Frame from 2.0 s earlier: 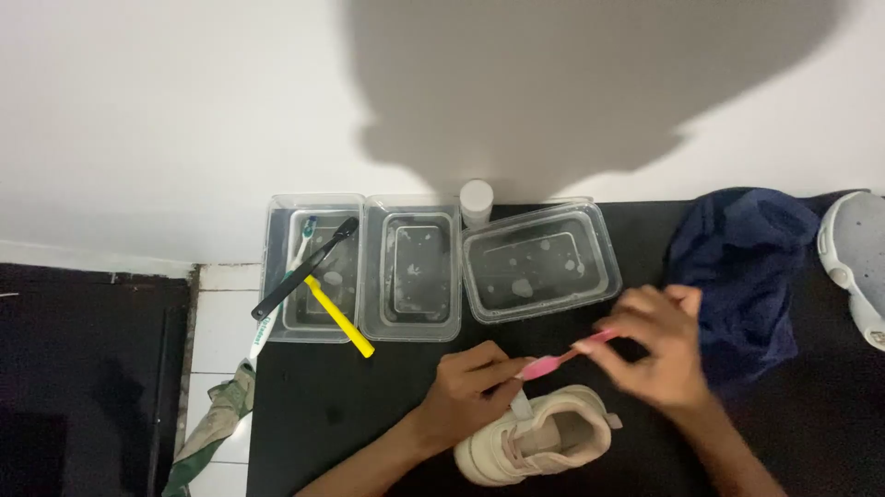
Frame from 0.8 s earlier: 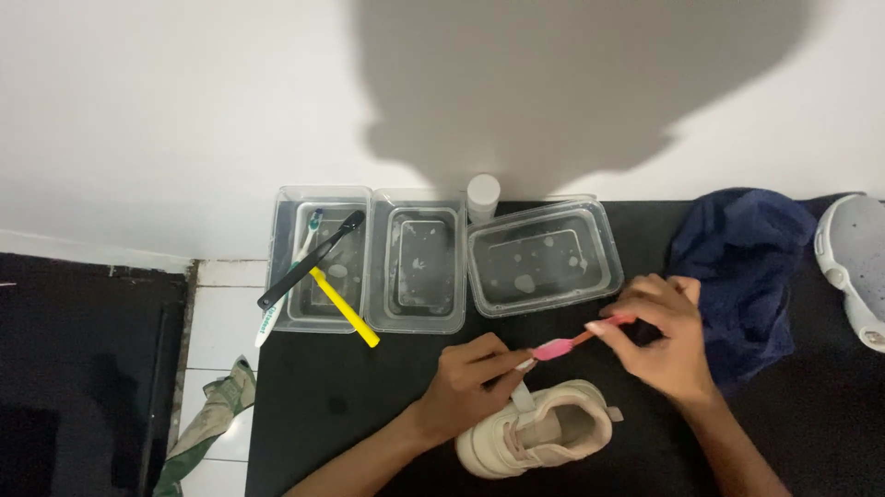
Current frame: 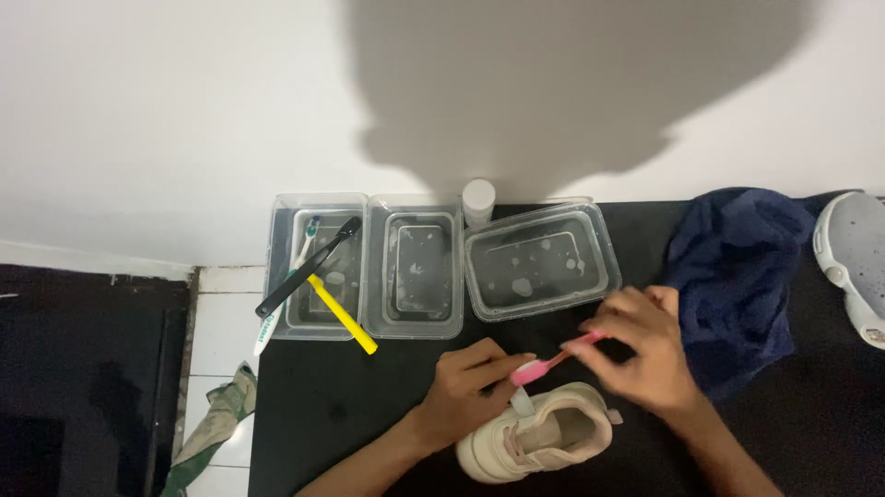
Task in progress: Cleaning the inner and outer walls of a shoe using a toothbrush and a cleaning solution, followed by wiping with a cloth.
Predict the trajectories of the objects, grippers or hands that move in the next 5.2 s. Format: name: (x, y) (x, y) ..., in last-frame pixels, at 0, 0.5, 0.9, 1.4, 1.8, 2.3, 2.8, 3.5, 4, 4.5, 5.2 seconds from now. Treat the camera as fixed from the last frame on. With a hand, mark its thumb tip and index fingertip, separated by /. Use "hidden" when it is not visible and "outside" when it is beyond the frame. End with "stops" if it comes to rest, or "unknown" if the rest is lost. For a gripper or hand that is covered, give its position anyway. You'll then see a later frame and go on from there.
pink and orange toothbrush: (573, 349) (595, 334) (579, 351) (592, 327) (611, 319) (603, 333) (600, 329) (560, 387) (564, 380) (589, 347) (580, 354)
small cream sneaker with strap: (535, 435) (535, 434) (535, 435) (533, 434) (533, 433) (532, 432) (534, 430) (517, 432) stops
left hand: (515, 366)/(532, 356) (526, 368)/(530, 360) (516, 369)/(533, 355) (523, 366)/(528, 354) (532, 380)/(539, 363) (519, 402)/(540, 346) (534, 417)/(544, 407) (528, 378)/(534, 375) (526, 371)/(530, 376) (522, 360)/(512, 384) (523, 360)/(516, 387)
right hand: (563, 347)/(584, 340) (586, 328)/(606, 329) (568, 351)/(590, 336) (580, 327)/(607, 316) (605, 303)/(626, 314) (604, 317)/(613, 319) (598, 315)/(608, 319) (541, 397)/(570, 363) (548, 387)/(576, 362) (577, 355)/(606, 333) (576, 357)/(596, 342)

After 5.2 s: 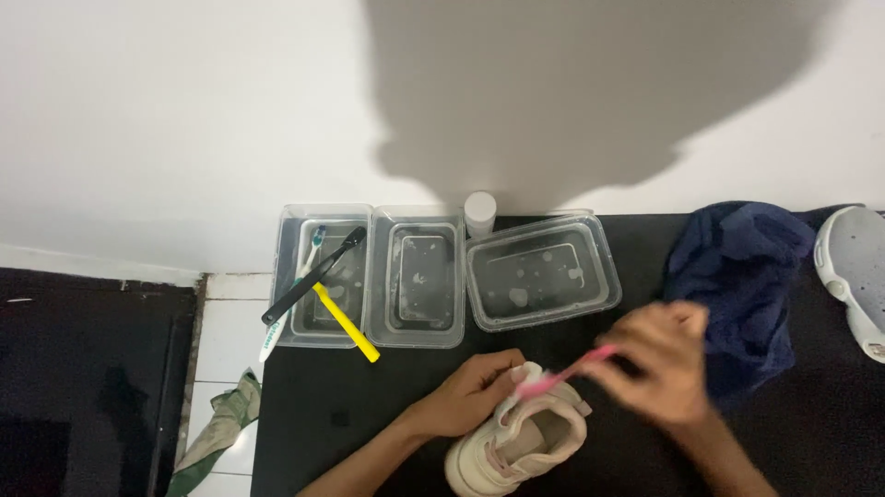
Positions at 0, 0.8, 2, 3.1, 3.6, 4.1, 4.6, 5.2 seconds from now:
pink and orange toothbrush: (582, 363) (598, 352) (559, 389) (570, 381) (578, 368) (569, 383) (573, 381) (617, 330)
right hand: (578, 366)/(599, 351) (586, 349)/(610, 342) (542, 394)/(569, 373) (557, 385)/(590, 371) (571, 366)/(597, 353) (558, 388)/(585, 366) (569, 374)/(589, 361) (616, 318)/(640, 323)

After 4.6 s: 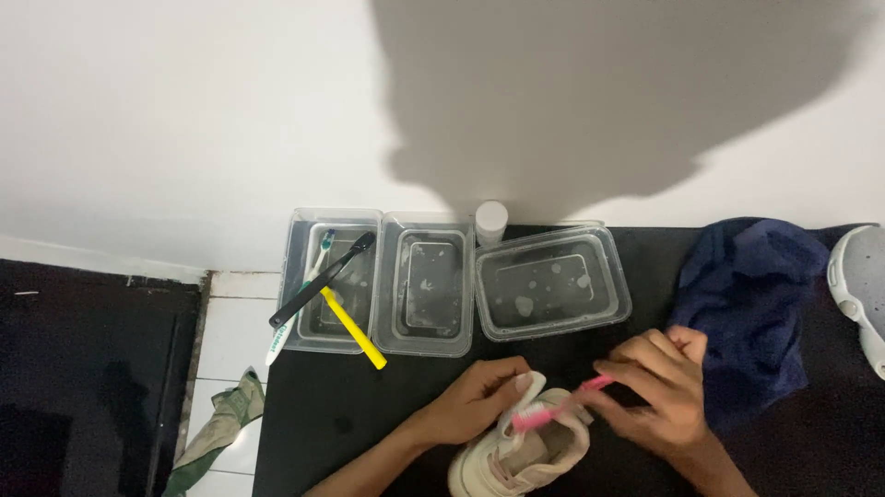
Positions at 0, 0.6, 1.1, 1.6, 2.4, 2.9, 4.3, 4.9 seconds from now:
pink and orange toothbrush: (578, 395) (624, 344) (562, 419) (573, 380) (628, 363) (627, 423) (602, 356) (585, 382)
small cream sneaker with strap: (520, 450) (518, 451) (514, 452) (513, 450) (498, 467) (524, 458) (508, 433) (518, 453)
left hand: (530, 379)/(523, 403) (520, 372)/(513, 395) (512, 365)/(522, 408) (518, 374)/(557, 366) (518, 457)/(536, 452) (515, 370)/(548, 382) (506, 374)/(519, 397) (519, 403)/(541, 406)
right hand: (574, 389)/(595, 375) (623, 332)/(647, 338) (555, 422)/(572, 386) (568, 380)/(591, 359) (630, 345)/(633, 350) (624, 489)/(601, 421) (612, 369)/(602, 359) (593, 383)/(599, 381)

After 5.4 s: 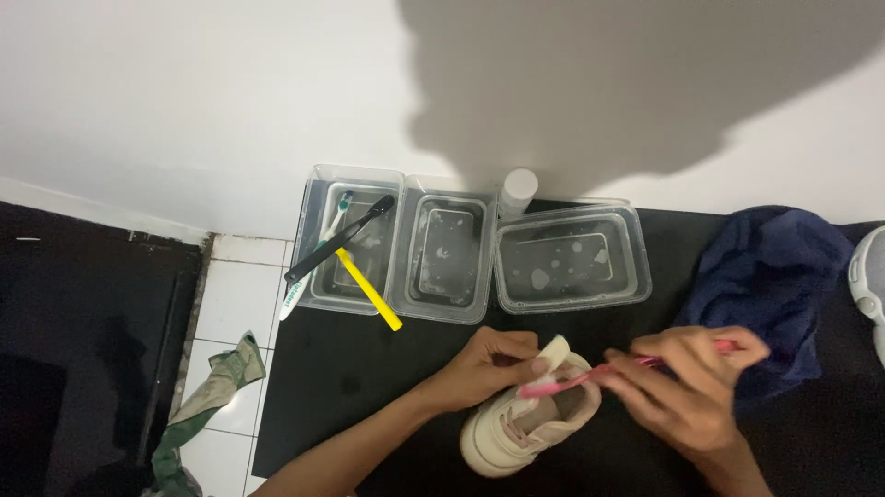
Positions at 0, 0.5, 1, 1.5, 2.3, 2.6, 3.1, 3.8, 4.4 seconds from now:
pink and orange toothbrush: (613, 367) (612, 367) (611, 359) (637, 352) (637, 355) (652, 346) (618, 364) (608, 358) (646, 344)
left hand: (546, 366)/(536, 388) (540, 360)/(512, 383) (541, 355)/(555, 360) (545, 354)/(562, 362) (543, 352)/(556, 366) (543, 353)/(557, 359) (544, 351)/(560, 347) stops
right hand: (603, 378)/(612, 359) (602, 372)/(614, 361) (613, 370)/(614, 361) (622, 355)/(640, 341) (611, 360)/(635, 347) (634, 346)/(652, 335) (595, 372)/(613, 353) (590, 366)/(602, 347) (630, 343)/(647, 332)

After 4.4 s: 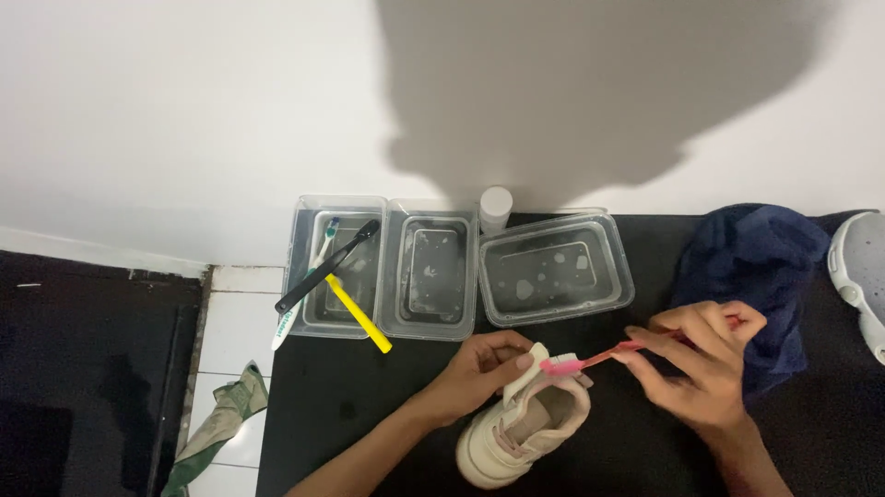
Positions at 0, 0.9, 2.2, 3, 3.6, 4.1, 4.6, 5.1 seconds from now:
pink and orange toothbrush: (626, 347) (639, 338) (619, 340) (606, 348) (588, 363) (771, 328) outside (803, 483)
small cream sneaker with strap: (523, 428) (523, 427) (522, 427) (522, 427) (525, 428) (529, 408) (533, 430) (529, 441)
navy blue cloth: (750, 294) (750, 294) (750, 294) (750, 294) (750, 294) (750, 294) (770, 406) (718, 433)
left hand: (530, 358)/(543, 360) (529, 356)/(541, 359) (527, 357)/(538, 357) (527, 357)/(538, 356) (529, 358)/(537, 359) (521, 360)/(526, 366) (550, 381)/(551, 383) (549, 385)/(556, 388)
right hand: (611, 347)/(626, 335) (626, 336)/(638, 329) (603, 343)/(615, 329) (590, 354)/(602, 335) (567, 372)/(579, 357) (706, 325)/(781, 270) (788, 373)/(837, 412) (758, 450)/(774, 417)

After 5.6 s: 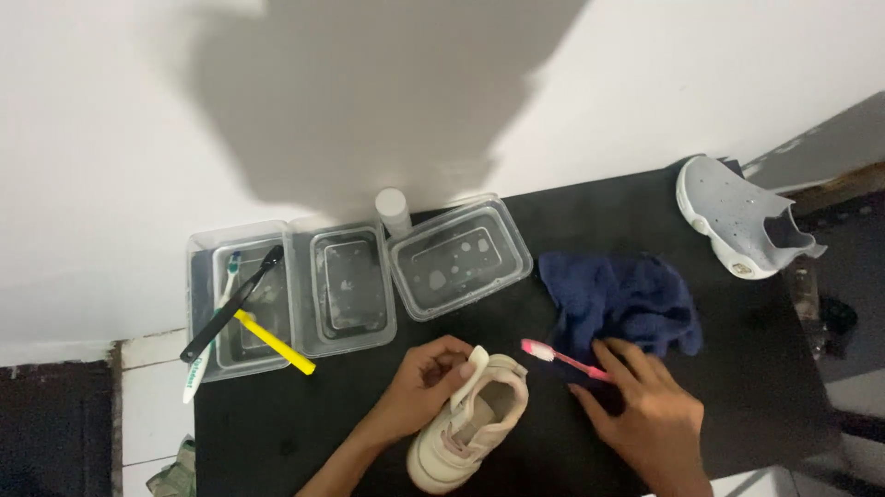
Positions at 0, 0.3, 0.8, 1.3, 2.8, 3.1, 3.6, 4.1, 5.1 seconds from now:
pink and orange toothbrush: (590, 370) (608, 370) (471, 347) (473, 346) (510, 369) (504, 372) (501, 378) (547, 313) (495, 432)
small cream sneaker with strap: (469, 425) (470, 426) (457, 440) (458, 423) (446, 435) (448, 436) (449, 436) (455, 427) (440, 434)
navy blue cloth: (621, 306) (626, 305) (522, 337) (540, 327) (526, 326) (521, 326) (523, 328) (530, 322) (512, 336)
left hand: (474, 364)/(483, 365) (476, 364)/(482, 368) (457, 379)/(457, 347) (441, 382)/(444, 352) (443, 366)/(432, 358) (428, 352)/(435, 383) (430, 353)/(415, 392) (463, 380)/(456, 388) (452, 366)/(450, 358)
right hand: (575, 378)/(595, 343) (619, 358)/(618, 350) (452, 409)/(465, 325) (457, 370)/(464, 352) (491, 380)/(483, 350) (470, 407)/(472, 353) (496, 384)/(475, 360) (508, 352)/(501, 319) (481, 399)/(481, 352)

